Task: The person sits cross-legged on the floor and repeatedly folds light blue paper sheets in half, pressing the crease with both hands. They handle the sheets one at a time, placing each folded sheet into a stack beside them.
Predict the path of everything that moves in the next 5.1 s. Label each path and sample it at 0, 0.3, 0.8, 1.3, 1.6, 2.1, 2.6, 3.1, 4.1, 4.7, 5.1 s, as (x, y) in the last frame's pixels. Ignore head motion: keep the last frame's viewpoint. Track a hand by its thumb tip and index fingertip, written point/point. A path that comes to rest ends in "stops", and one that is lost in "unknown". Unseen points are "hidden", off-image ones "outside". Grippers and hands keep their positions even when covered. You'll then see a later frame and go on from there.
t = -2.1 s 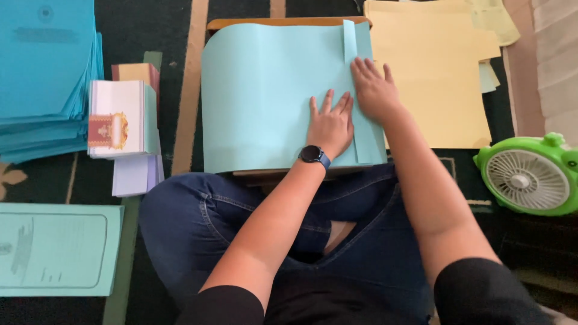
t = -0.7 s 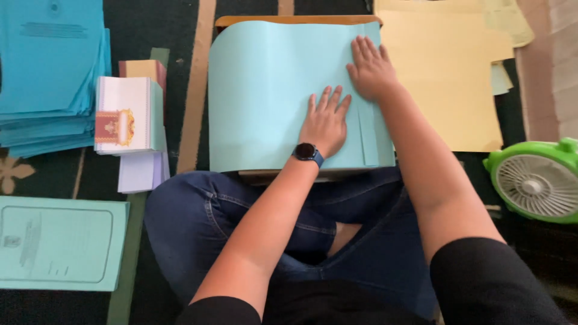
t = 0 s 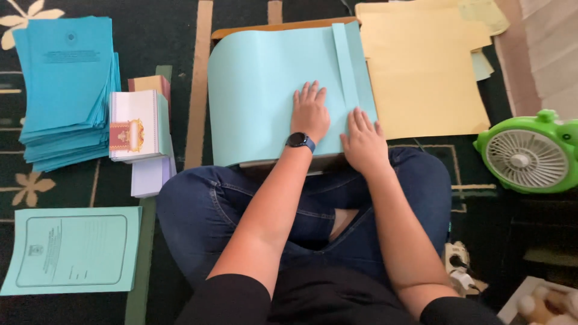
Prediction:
light blue paper folder sheet: (284, 95) (287, 94) (290, 91) (299, 90) (302, 82) (257, 87) (267, 96) (270, 94) (267, 95) (268, 94) (272, 98)
left hand: (321, 107)/(324, 90) (321, 106)/(323, 92) (349, 101)/(344, 103) (366, 80)/(342, 71) (349, 70)/(349, 68) (216, 104)/(213, 97) (234, 118)/(223, 103) (251, 107)/(241, 85) (259, 103)/(238, 87) (259, 103)/(234, 84) (248, 108)/(238, 93)
right hand: (340, 136)/(350, 114) (353, 134)/(364, 118) (365, 127)/(368, 118) (370, 122)/(371, 107) (361, 127)/(365, 107) (295, 163)/(298, 123) (331, 149)/(316, 138) (309, 137)/(308, 115) (302, 129)/(309, 104) (283, 51)/(288, 30) (305, 119)/(309, 96)

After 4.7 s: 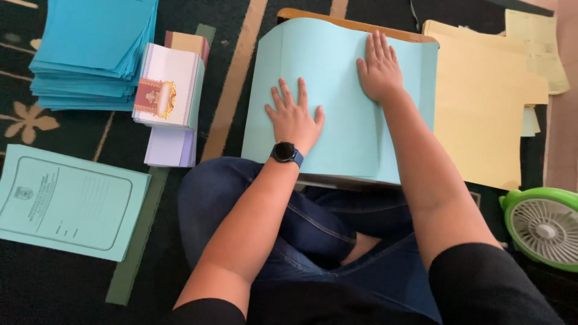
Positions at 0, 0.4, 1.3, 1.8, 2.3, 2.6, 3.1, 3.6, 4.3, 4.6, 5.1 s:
light blue paper folder sheet: (329, 99) (333, 105) (328, 109) (343, 109) (342, 106) (344, 104) (343, 86) (371, 97) (242, 110) (67, 180) (63, 211)
left hand: (320, 107)/(299, 79) (303, 107)/(297, 89) (300, 106)/(291, 80) (335, 136)/(323, 105) (351, 187)/(351, 141) (359, 184)/(351, 140) (314, 142)/(315, 131) (310, 110)/(297, 103) (188, 191)/(191, 198) (52, 252)/(45, 247) (118, 256)/(71, 267)
right hand: (360, 58)/(370, 35) (361, 138)/(372, 113) (308, 58)/(309, 34) (376, 138)/(390, 115) (379, 85)/(392, 65) (378, 70)/(391, 49) (400, 136)/(388, 130) (399, 142)/(416, 131) (317, 137)/(329, 150) (124, 135)/(125, 134) (112, 169)/(106, 168)

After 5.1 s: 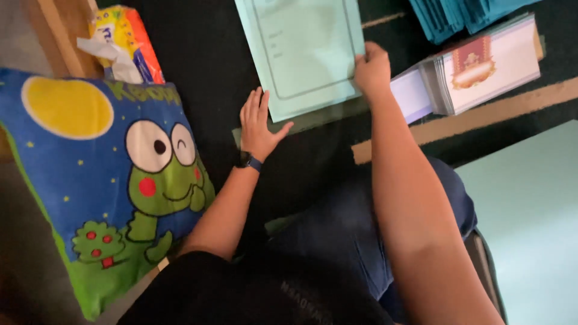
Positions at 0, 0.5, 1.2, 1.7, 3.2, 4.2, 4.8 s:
left hand: (291, 122)/(268, 92) (289, 116)/(276, 95) (290, 115)/(277, 96) (290, 116)/(278, 98) (285, 110)/(283, 100) outside (266, 93)/(253, 74)
right hand: (360, 57)/(356, 50) (356, 63)/(353, 59) (362, 69)/(361, 59) (360, 72)/(360, 62) (344, 104)/(355, 78) (340, 110)/(356, 76) (344, 99)/(360, 84)

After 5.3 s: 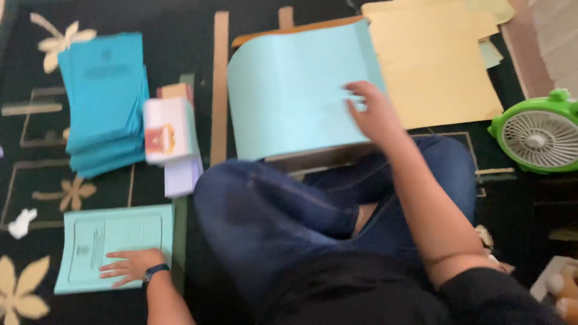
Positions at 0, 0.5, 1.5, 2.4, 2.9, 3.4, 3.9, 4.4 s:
light blue paper folder sheet: (305, 90) (301, 97) (297, 96) (287, 100) (298, 103) (302, 103) (303, 105) (301, 99)
left hand: (143, 256)/(107, 256) (374, 88)/(364, 96) (387, 87)/(375, 98) (363, 92)/(368, 65) (363, 102)/(360, 80) (355, 98)/(353, 80) stops
right hand: (349, 103)/(345, 88) (401, 103)/(393, 100) (402, 97)/(396, 97) (381, 116)/(373, 99) (365, 85)/(360, 67) (353, 67)/(352, 48) (346, 45)/(345, 27) (371, 134)/(371, 111)

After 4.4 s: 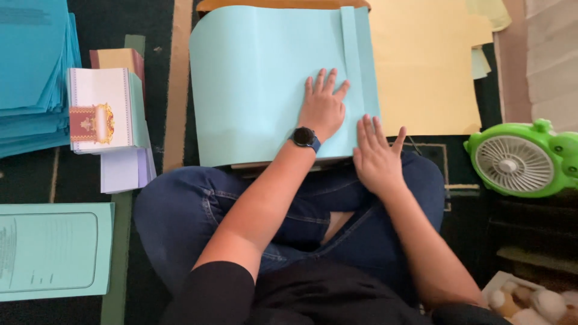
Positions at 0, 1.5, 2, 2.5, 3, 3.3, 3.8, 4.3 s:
light blue paper folder sheet: (278, 86) (284, 69) (255, 86) (272, 93) stops
left hand: (340, 101)/(348, 83) (261, 83)/(261, 71) (207, 103)/(199, 101) (226, 111)/(207, 99) (274, 91)/(260, 62) (273, 94)/(258, 66) (273, 88)/(251, 59) (258, 58)/(248, 31)
right hand: (357, 149)/(359, 122) (345, 126)/(343, 108) (304, 164)/(294, 127) (315, 141)/(319, 119) (310, 129)/(318, 99) (301, 50)/(309, 25) (310, 104)/(314, 77) (311, 108)/(314, 81)

